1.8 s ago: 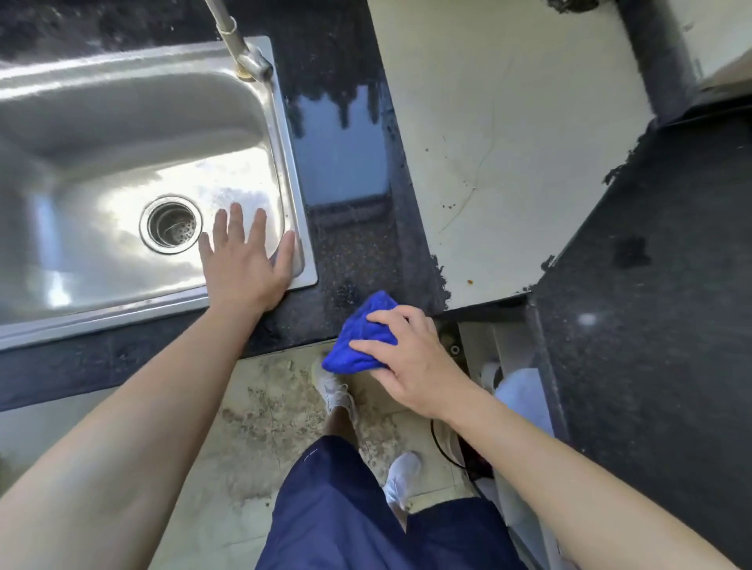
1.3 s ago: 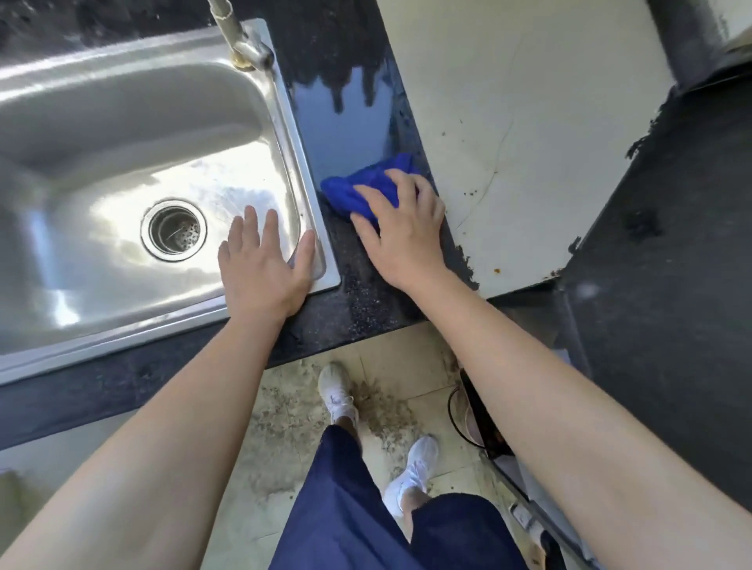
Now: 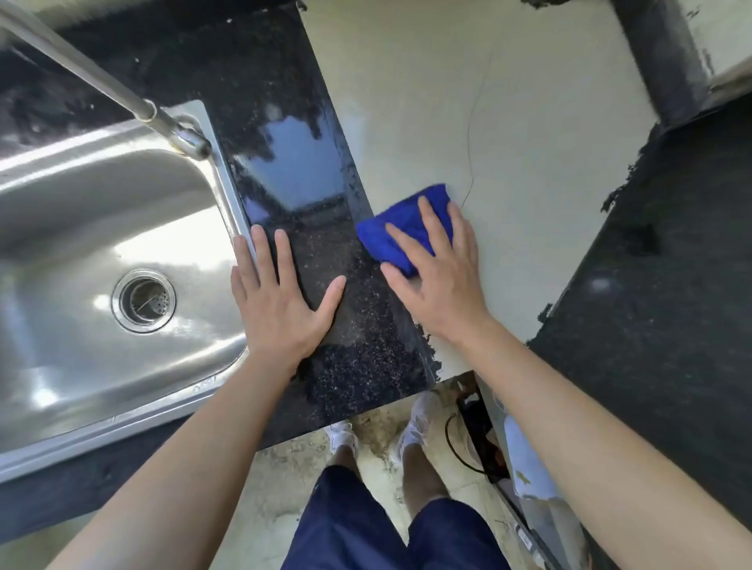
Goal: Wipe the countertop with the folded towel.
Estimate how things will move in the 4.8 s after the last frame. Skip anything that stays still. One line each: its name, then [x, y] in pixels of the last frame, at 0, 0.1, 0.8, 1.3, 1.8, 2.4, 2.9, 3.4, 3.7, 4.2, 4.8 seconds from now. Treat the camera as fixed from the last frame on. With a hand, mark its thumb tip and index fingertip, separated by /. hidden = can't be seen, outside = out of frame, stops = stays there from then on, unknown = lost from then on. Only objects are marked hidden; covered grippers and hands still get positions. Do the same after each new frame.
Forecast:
blue folded towel: [407, 228] [415, 253] [465, 243] [444, 183] [433, 365] [485, 298] [449, 133] [407, 374] [424, 234] [378, 376] [273, 429]
left hand: [335, 274]/[273, 234] [336, 275]/[275, 232] [336, 275]/[275, 232] [336, 273]/[275, 230] [338, 288]/[280, 244] [353, 304]/[299, 252] [352, 302]/[300, 252] [340, 296]/[299, 252] [331, 298]/[293, 254] [264, 415]/[217, 377] [164, 481]/[117, 441]
right hand: [388, 264]/[393, 228] [401, 291]/[403, 256] [439, 268]/[453, 231] [415, 212]/[433, 173] [424, 391]/[430, 362] [472, 319]/[483, 293] [446, 145]/[455, 119] [413, 406]/[403, 374] [420, 247]/[424, 217] [384, 397]/[377, 361] [287, 462]/[269, 430]

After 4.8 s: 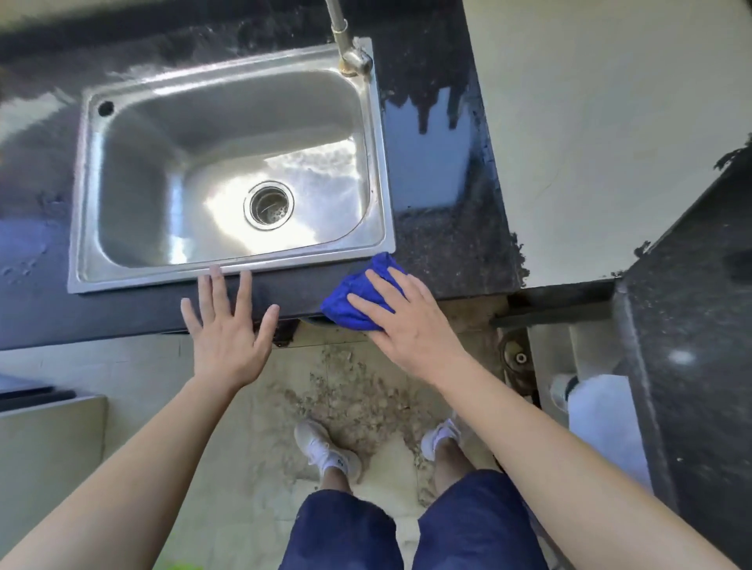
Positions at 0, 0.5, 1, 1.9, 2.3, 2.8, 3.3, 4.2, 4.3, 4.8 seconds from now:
blue folded towel: [364, 294] [241, 293] [468, 252] [229, 300] [215, 304] [440, 212] [404, 72] [391, 9] outside [372, 13]
left hand: [271, 307]/[242, 274] [182, 333]/[165, 299] [256, 293]/[236, 257] [134, 334]/[132, 306] [101, 308]/[97, 279] [274, 265]/[269, 232] [295, 215]/[272, 192] [390, 108]/[349, 87] stops
right hand: [370, 325]/[360, 297] [233, 327]/[239, 297] [453, 267]/[469, 244] [225, 333]/[224, 302] [219, 334]/[216, 306] [419, 229]/[442, 201] [386, 90]/[396, 64] [384, 26]/[385, 5] [423, 14]/outside [370, 28]/[368, 11]

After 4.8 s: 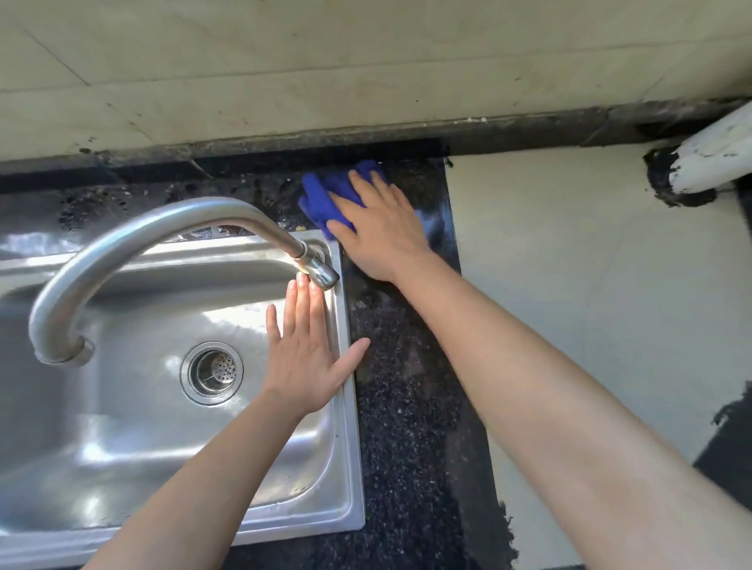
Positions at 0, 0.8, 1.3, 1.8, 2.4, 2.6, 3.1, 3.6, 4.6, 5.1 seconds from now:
blue folded towel: [341, 200] [445, 182] [382, 178] [463, 179] [309, 193] [416, 189] [303, 194] [269, 200] [283, 196] [273, 199]
left hand: [361, 336]/[313, 286] [362, 337]/[314, 285] [361, 337]/[312, 285] [361, 337]/[312, 288] [345, 338]/[308, 283] [276, 299]/[242, 261] [242, 297]/[223, 252] [246, 310]/[222, 266] [244, 307]/[225, 243] [250, 290]/[228, 251]
right hand: [338, 223]/[336, 192] [430, 199]/[446, 171] [392, 185]/[392, 169] [427, 194]/[448, 169] [309, 207]/[305, 178] [404, 212]/[412, 181] [306, 205]/[297, 181] [276, 217]/[267, 195] [320, 220]/[304, 201] [291, 229]/[293, 210]

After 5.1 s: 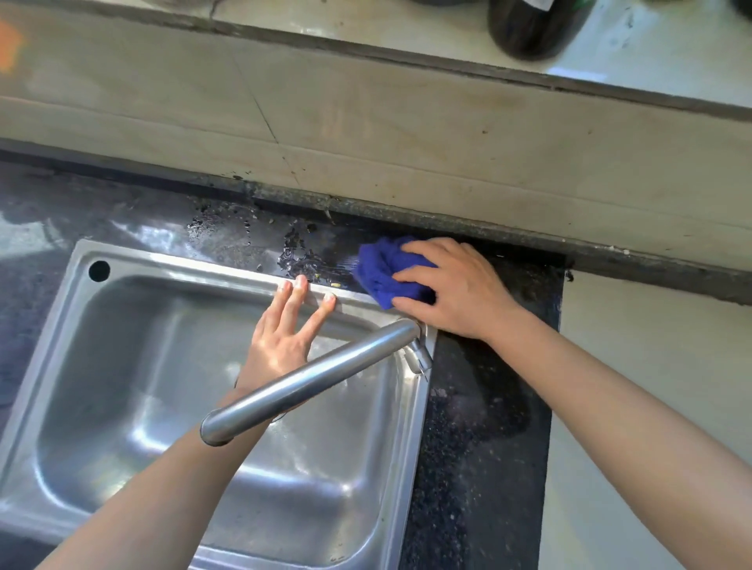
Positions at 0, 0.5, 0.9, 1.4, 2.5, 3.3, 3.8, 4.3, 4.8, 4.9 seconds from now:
blue folded towel: [394, 271] [331, 263] [352, 270] [338, 266] [271, 250] [272, 253] [275, 240] [223, 231] [271, 235] [272, 237]
left hand: [340, 345]/[328, 297] [324, 335]/[320, 292] [245, 278]/[178, 248] [245, 280]/[182, 247] [246, 282]/[189, 251] [213, 305]/[182, 252] [140, 325]/[122, 260] stops
right hand: [399, 302]/[402, 279] [336, 293]/[344, 273] [366, 294]/[369, 280] [356, 286]/[354, 274] [308, 277]/[284, 255] [344, 423]/[390, 400] [264, 246]/[292, 221] [238, 243]/[255, 241] [241, 244]/[262, 218] [245, 251]/[266, 222]

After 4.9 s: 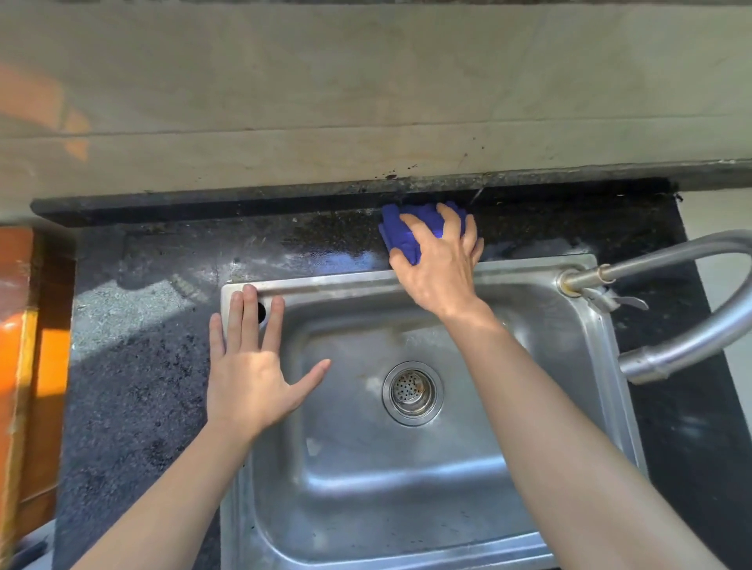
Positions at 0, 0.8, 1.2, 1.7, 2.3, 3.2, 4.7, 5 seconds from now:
blue folded towel: [419, 230] [328, 240] [469, 221] [418, 224] [383, 220] [407, 231] [260, 228] [318, 231]
left hand: [322, 357]/[270, 299] [322, 359]/[268, 301] [324, 357]/[269, 298] [321, 357]/[269, 299] [321, 358]/[267, 298] [220, 350]/[174, 303] [220, 349]/[158, 303] [221, 350]/[157, 304]
right hand: [397, 251]/[406, 218] [327, 261]/[319, 247] [442, 227]/[458, 219] [425, 239]/[413, 217] [379, 245]/[377, 226] [394, 240]/[406, 214] [242, 241]/[251, 225] [307, 235]/[306, 214]

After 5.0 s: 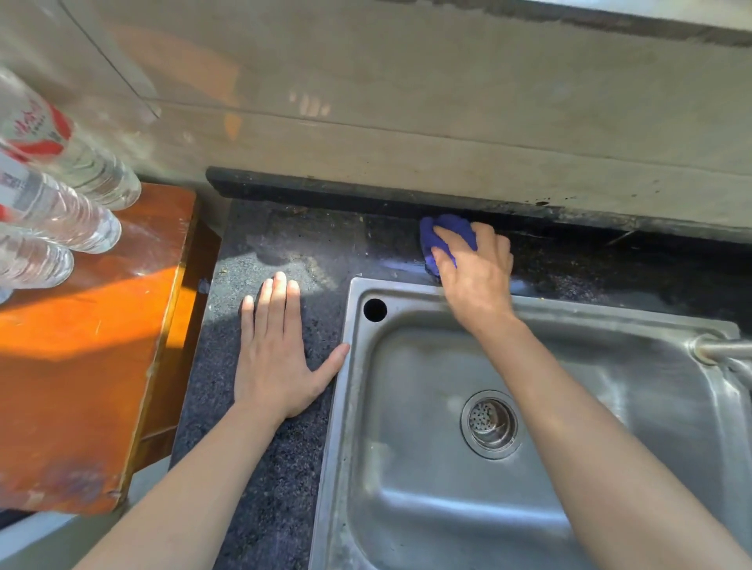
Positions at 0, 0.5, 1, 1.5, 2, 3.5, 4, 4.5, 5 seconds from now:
blue folded towel: [449, 243] [423, 223] [333, 228] [495, 251] [288, 255] [337, 236] [259, 227] [227, 263] [232, 266]
left hand: [342, 340]/[288, 283] [341, 339]/[286, 282] [341, 342]/[284, 284] [340, 338]/[288, 280] [258, 387]/[197, 333] [268, 395]/[205, 330] [268, 395]/[206, 331] [267, 393]/[202, 331] [263, 392]/[194, 332]
right hand: [441, 244]/[439, 224] [417, 232]/[414, 210] [335, 246]/[323, 223] [476, 267]/[481, 246] [290, 262]/[279, 247] [334, 251]/[334, 228] [265, 236]/[255, 214] [234, 280]/[215, 257] [239, 288]/[225, 269]

